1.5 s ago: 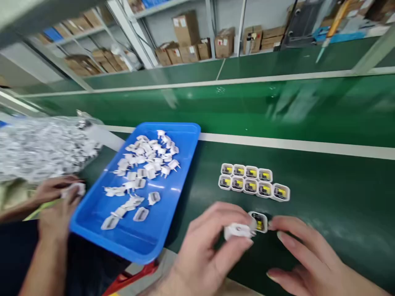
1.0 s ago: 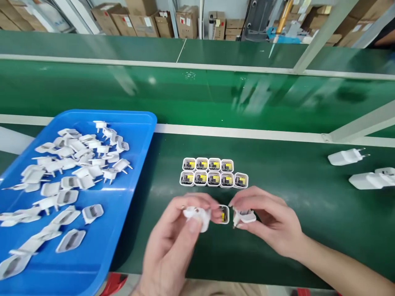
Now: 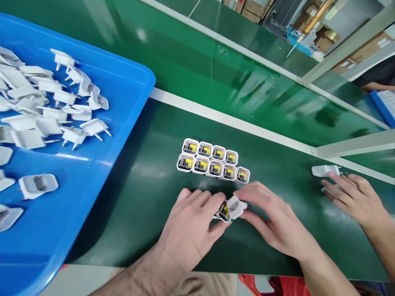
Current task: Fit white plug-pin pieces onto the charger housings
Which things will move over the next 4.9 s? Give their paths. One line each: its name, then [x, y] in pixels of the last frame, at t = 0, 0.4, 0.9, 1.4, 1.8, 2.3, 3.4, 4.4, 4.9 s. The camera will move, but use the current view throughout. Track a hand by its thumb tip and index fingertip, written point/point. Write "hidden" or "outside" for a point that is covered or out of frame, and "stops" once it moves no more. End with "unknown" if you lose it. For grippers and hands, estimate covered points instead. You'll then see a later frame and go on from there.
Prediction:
white charger housing: [223, 212] [220, 215] [219, 215] [219, 215] [261, 199] [349, 195] stops
white charger housing: [243, 175] [243, 175] [243, 175] [243, 175] [243, 175] [243, 175] [244, 185] hidden hidden
white plug-pin piece: [236, 207] [230, 216] [228, 215] [224, 215] [271, 204] [365, 197] stops
white plug-pin piece: hidden hidden hidden [211, 224] [200, 212] [230, 222] [240, 194] hidden hidden
left hand: [223, 217]/[224, 206] [228, 216]/[225, 204] [227, 214]/[222, 209] [220, 213]/[223, 207] [222, 217]/[221, 196] [234, 231]/[242, 203] [238, 178]/[250, 168] [124, 208]/[130, 168] [46, 202]/[37, 188]
right hand: [244, 215]/[235, 198] [237, 221]/[229, 214] [234, 219]/[227, 214] [232, 219]/[222, 217] [279, 206]/[274, 206] [276, 229]/[273, 210] [249, 187]/[247, 182] unknown

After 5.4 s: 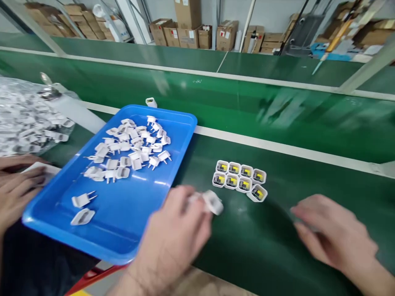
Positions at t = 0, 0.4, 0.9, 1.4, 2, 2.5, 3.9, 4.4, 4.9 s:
white charger housing: [258, 193] [258, 193] [263, 191] [268, 200] [269, 198] [270, 200] outside stops
white charger housing: [259, 176] [259, 176] [259, 176] [259, 176] [259, 176] [259, 176] [260, 177] [273, 193] [272, 202]
white plug-pin piece: [212, 202] [264, 226] [293, 197] [275, 201] [273, 201] [282, 201] outside stops
white plug-pin piece: hidden hidden hidden hidden hidden hidden [296, 176] [285, 187] [281, 196]
white plug-pin piece: hidden [243, 219] [240, 205] stops
left hand: [202, 209]/[202, 206] [260, 251]/[259, 220] [254, 190]/[262, 180] [269, 199]/[266, 195] [270, 194]/[266, 196] [264, 204]/[268, 194] [258, 179]/[263, 165] [276, 192]/[274, 185] [277, 191]/[274, 187]
right hand: [298, 215]/[292, 215] [264, 226]/[260, 217] [291, 201]/[292, 194] [276, 206]/[273, 199] [275, 203]/[270, 199] [280, 203]/[278, 203] [300, 176]/[306, 172] [291, 190]/[289, 178] [281, 192]/[282, 184]

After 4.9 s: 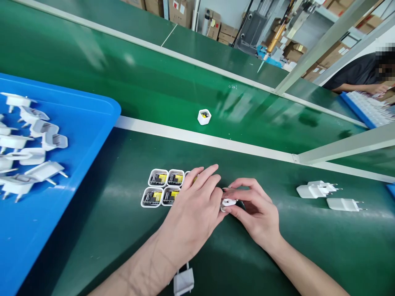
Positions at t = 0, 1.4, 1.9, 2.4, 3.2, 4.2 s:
white charger housing: [223, 206] [316, 195] stops
white charger housing: [204, 117] [240, 124] [220, 208] [218, 234] [229, 226] [233, 227]
white plug-pin piece: [229, 202] [327, 196] stops
white plug-pin piece: [158, 292] [158, 292] [158, 275] [231, 283] [240, 226] [237, 225]
right hand: [227, 205]/[227, 198] [249, 124]/[255, 117] [217, 211]/[216, 192] [221, 289]/[218, 252] [240, 229]/[235, 223] [239, 229]/[232, 221]

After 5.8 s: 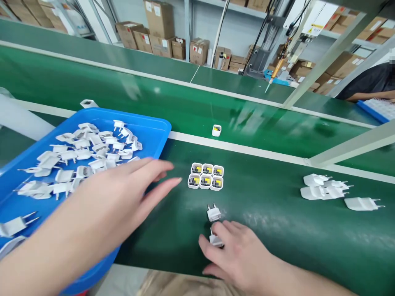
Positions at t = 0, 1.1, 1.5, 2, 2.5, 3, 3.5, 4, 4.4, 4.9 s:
white charger housing: [217, 130] [261, 201] [259, 197] [261, 202] [260, 203] [260, 203] [261, 203] [276, 199] [307, 195] [307, 195]
white charger housing: [89, 104] [89, 104] [89, 104] [89, 104] [89, 104] [89, 104] [89, 104] [89, 104] [89, 104] [201, 129]
white plug-pin piece: [217, 239] [272, 190] [261, 195] [266, 204] [265, 206] [266, 212] [264, 211] [285, 200] [317, 198] [317, 198]
white plug-pin piece: [217, 201] [217, 201] [217, 201] [217, 201] [217, 201] [217, 201] [217, 201] [217, 201] [220, 199] [250, 188]
left hand: [184, 170]/[182, 164] [254, 206]/[257, 199] [257, 197]/[255, 197] [259, 199]/[256, 201] [262, 198]/[258, 203] [257, 197]/[259, 201] [256, 198]/[257, 204] [256, 215]/[258, 199] [211, 205]/[223, 195] [207, 155]/[201, 148]
right hand: [209, 259]/[205, 241] [276, 190]/[278, 176] [264, 190]/[262, 185] [263, 197]/[261, 191] [265, 202]/[261, 195] [265, 206]/[261, 199] [263, 206]/[260, 203] [282, 200]/[281, 198] [270, 202]/[270, 194] [250, 190]/[248, 189]

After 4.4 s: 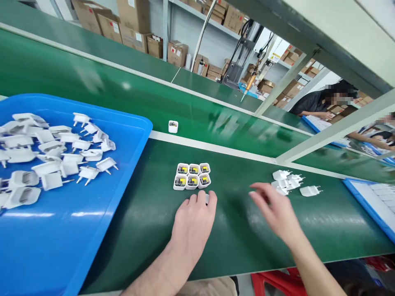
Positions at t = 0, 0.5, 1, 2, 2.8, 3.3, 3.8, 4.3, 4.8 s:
white charger housing: [173, 127] [187, 129] [239, 179] [243, 199] hidden hidden [277, 193] stops
white plug-pin piece: [206, 199] [234, 185] [263, 160] [251, 196] hidden hidden [285, 192] stops
handful of white plug-pin pieces: hidden hidden hidden hidden hidden [88, 166] [107, 163] [215, 203] [209, 217]
left hand: [197, 206]/[209, 194] [196, 154]/[189, 147] [243, 176]/[241, 169] [240, 197]/[238, 196] [257, 237]/[246, 192] [105, 181]/[104, 157] [111, 165]/[106, 167] [213, 202]/[211, 204] [211, 178]/[212, 166]
right hand: [252, 195]/[251, 189] [235, 187]/[232, 186] [271, 160]/[271, 157] [253, 191]/[250, 188] unknown

